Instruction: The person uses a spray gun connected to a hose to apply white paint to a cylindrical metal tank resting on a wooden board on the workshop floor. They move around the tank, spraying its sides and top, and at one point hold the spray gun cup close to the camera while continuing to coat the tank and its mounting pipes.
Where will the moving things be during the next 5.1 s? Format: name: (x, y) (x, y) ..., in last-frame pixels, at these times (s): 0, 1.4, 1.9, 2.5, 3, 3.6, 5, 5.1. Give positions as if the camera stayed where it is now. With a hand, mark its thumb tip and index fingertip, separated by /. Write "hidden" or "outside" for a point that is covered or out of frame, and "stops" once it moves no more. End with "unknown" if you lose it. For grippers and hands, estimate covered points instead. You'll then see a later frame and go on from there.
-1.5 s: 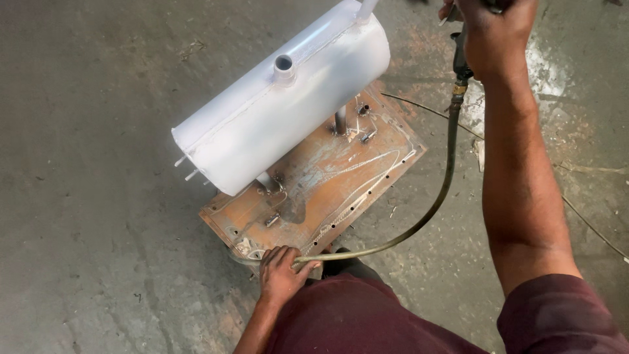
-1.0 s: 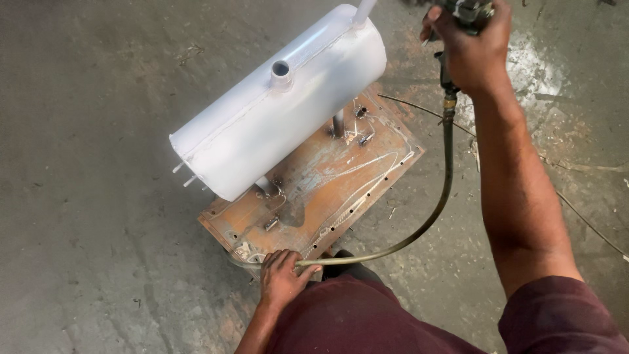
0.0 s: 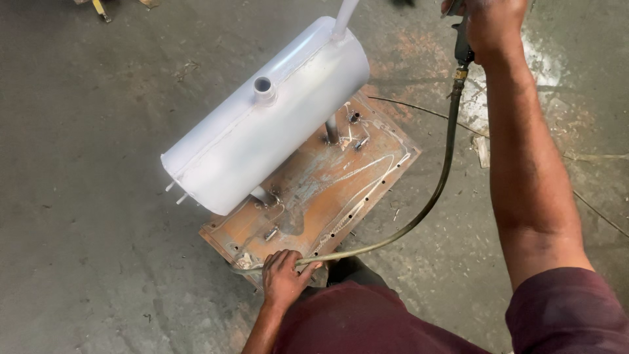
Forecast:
paint spray gun with cup: (460, 10) (408, 63) (395, 66) (389, 66) (383, 63) (363, 76) (302, 120) (298, 123)
olive green air hose: (405, 230) (399, 260) (396, 261) (395, 260) (393, 259) (388, 262) (368, 277) (367, 278)
left hand: (319, 264)/(299, 261) (318, 286)/(297, 281) (314, 288)/(294, 281) (314, 290)/(293, 283) (312, 290)/(291, 285) (310, 295)/(289, 291) (293, 312)/(272, 306) (291, 312)/(270, 306)
right hand: outside (391, 78)/(398, 54) (379, 79)/(387, 48) (375, 80)/(380, 55) (367, 76)/(375, 48) (350, 92)/(353, 66) (293, 139)/(293, 115) (290, 142)/(288, 121)

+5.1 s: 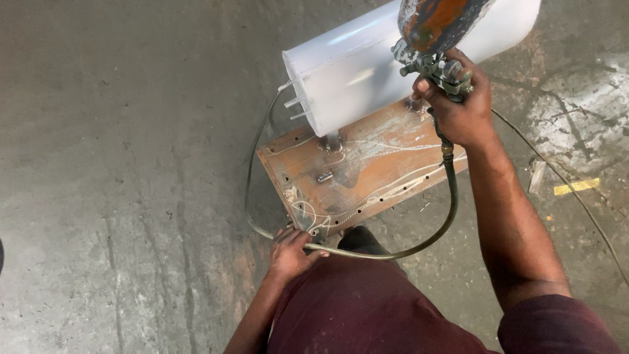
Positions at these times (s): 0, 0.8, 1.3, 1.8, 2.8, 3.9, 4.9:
paint spray gun with cup: (436, 65) (395, 90) (371, 101) (481, 144) (515, 179) (533, 152) (552, 44)
olive green air hose: (412, 251) (398, 251) (391, 251) (397, 271) (412, 263) (412, 261) (422, 241)
left hand: (327, 255)/(307, 243) (313, 257)/(297, 242) (302, 258)/(285, 245) (303, 254)/(292, 236) (312, 263)/(297, 250) (319, 265)/(301, 256) (332, 254)/(313, 248)
right hand: (418, 83)/(424, 60) (380, 106)/(385, 87) (355, 120)/(362, 106) (472, 164)/(477, 128) (510, 195)/(505, 162) (528, 170)/(519, 141) (528, 49)/(545, 42)

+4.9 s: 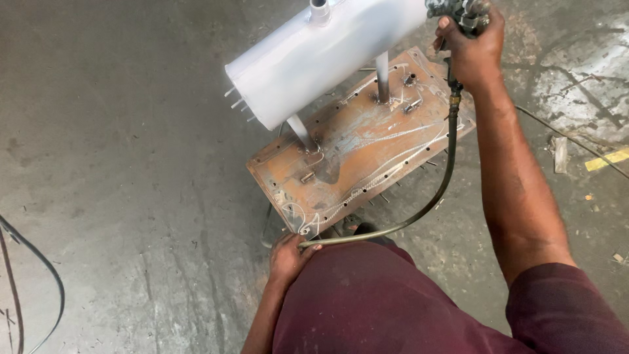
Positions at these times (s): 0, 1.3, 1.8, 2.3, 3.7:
paint spray gun with cup: (462, 12) (404, 44) (412, 39) (415, 33) (427, 22)
olive green air hose: (407, 223) (397, 230) (397, 232) (396, 230) (399, 224)
left hand: (320, 247)/(304, 244) (313, 257)/(298, 257) (313, 254)/(299, 254) (313, 254)/(298, 253) (315, 247)/(303, 240)
right hand: (442, 21)/(457, 12) (394, 63)/(409, 33) (400, 57)/(416, 27) (400, 48)/(419, 18) (415, 35)/(429, 8)

